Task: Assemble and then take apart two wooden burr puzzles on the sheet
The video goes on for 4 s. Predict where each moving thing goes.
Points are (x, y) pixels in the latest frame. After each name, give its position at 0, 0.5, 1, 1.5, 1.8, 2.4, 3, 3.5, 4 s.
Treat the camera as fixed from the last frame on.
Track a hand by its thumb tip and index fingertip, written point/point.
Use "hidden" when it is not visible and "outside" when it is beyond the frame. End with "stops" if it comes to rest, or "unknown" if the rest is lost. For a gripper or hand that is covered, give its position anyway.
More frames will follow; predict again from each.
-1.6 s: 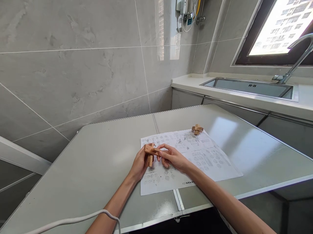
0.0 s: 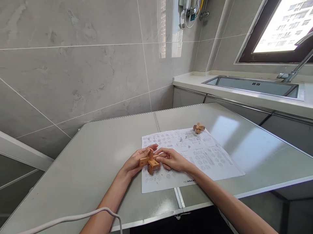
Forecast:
dark wooden cross burr puzzle: (150, 161) (151, 156) (184, 131) (185, 125) stops
right hand: (155, 159)/(154, 159) (158, 156)/(160, 161) (185, 134)/(187, 132) (187, 127)/(189, 125) (186, 125)/(189, 125) (187, 148)/(188, 154) (186, 154)/(187, 159) (185, 154)/(186, 161) (185, 153)/(186, 158)

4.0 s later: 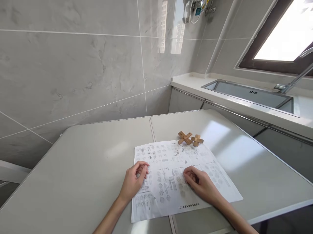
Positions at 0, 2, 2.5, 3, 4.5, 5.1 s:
light wooden block burr puzzle: (197, 140) (197, 140) (196, 139) (199, 138) (158, 159) (158, 159)
left hand: (147, 167)/(149, 169) (148, 165)/(149, 166) (155, 153)/(155, 152) (165, 160)/(166, 161) (165, 162)/(159, 151) (165, 162)/(158, 151)
right hand: (184, 174)/(185, 178) (197, 147)/(196, 150) (202, 138)/(200, 138) (207, 136)/(205, 140) (166, 166)/(160, 164) (163, 166)/(162, 162)

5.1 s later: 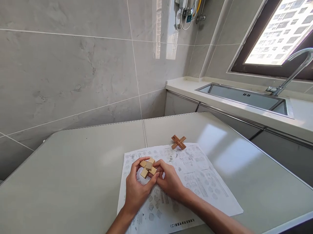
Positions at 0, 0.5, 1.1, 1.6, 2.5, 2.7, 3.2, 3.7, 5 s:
light wooden block burr puzzle: (148, 168) (149, 167) (150, 165) (148, 165) (149, 160) (150, 159) (149, 160) (149, 163) (142, 164)
left hand: (155, 171)/(147, 159) (156, 171)/(148, 157) (155, 171)/(146, 157) (157, 170)/(149, 159) (147, 167)/(140, 158) (149, 168)/(144, 158) (147, 166)/(148, 163) (147, 167)/(148, 164) (135, 165)/(131, 171)
right hand: (154, 176)/(152, 170) (156, 177)/(150, 172) (154, 169)/(154, 169) (155, 165)/(153, 162) (158, 159)/(156, 156) (158, 159)/(156, 156) (156, 163)/(154, 159) (156, 167)/(154, 167) (160, 164)/(163, 166)

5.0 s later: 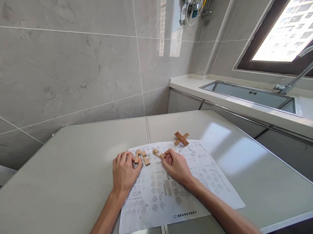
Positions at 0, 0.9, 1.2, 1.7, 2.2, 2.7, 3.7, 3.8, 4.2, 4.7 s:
dark wooden cross burr puzzle: (181, 138) (181, 138) (181, 138) (181, 138) (181, 138) (181, 138) (169, 142) (166, 144) (160, 160) (157, 165)
light wooden block burr puzzle: (146, 157) (149, 160) (149, 161) (137, 157) (138, 155) (132, 155) stops
left hand: (139, 159)/(135, 164) (152, 166)/(149, 150) (153, 167)/(152, 152) (142, 158)/(139, 148) (144, 158)/(143, 148) (156, 173)/(153, 183) (154, 168)/(153, 175) (152, 165)/(151, 167) (162, 174)/(150, 149) (165, 182)/(155, 155)
right hand: (162, 158)/(165, 160) (158, 163)/(160, 161) (157, 164)/(156, 163) (159, 164)/(156, 165) (159, 163)/(156, 165) (161, 154)/(161, 159) (168, 146)/(167, 155) (165, 150)/(165, 159) (165, 162)/(175, 169) (163, 162)/(172, 171)

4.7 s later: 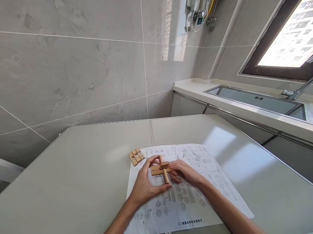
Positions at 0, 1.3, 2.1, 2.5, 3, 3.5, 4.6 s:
dark wooden cross burr puzzle: (162, 168) (162, 169) (162, 169) (162, 171) (164, 173) (163, 168) (155, 165)
left hand: (170, 186)/(160, 157) (169, 183)/(157, 158) (170, 185)/(157, 158) (170, 187)/(158, 158) (169, 185)/(160, 160) (171, 185)/(159, 157) (163, 174)/(152, 158)
right hand: (168, 165)/(177, 175) (166, 162)/(169, 175) (167, 163)/(171, 175) (168, 165)/(172, 176) (167, 164)/(167, 170) (168, 168)/(166, 172) (169, 158)/(162, 165)

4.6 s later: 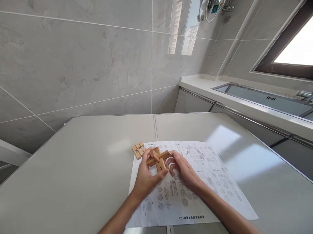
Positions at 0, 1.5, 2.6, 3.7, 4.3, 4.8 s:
dark wooden cross burr puzzle: (158, 159) (159, 159) (155, 154) (166, 161) (168, 162) (168, 164)
flat wooden puzzle slat: hidden hidden (170, 155) (160, 152) stops
left hand: (167, 168)/(155, 151) (167, 163)/(160, 155) (145, 148)/(162, 151) (173, 175)/(170, 157) (165, 159)/(170, 157) (165, 160)/(170, 164)
right hand: (173, 153)/(165, 160) (163, 164)/(162, 166) (170, 156)/(169, 153) (168, 163)/(162, 158) (166, 163)/(164, 160) (166, 166)/(164, 163)

